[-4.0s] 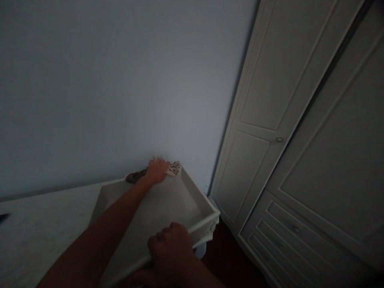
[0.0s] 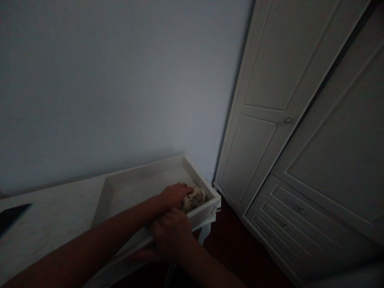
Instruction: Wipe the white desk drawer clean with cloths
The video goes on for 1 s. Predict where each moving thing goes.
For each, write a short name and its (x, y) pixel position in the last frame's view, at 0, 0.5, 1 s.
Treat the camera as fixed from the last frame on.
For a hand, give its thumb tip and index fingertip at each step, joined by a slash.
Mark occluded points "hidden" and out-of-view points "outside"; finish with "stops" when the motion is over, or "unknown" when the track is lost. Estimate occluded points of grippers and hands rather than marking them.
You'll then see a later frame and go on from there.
patterned beige and brown cloth: (191, 199) (167, 208) hidden
left hand: (184, 203)/(191, 193) (170, 216)/(176, 215) unknown

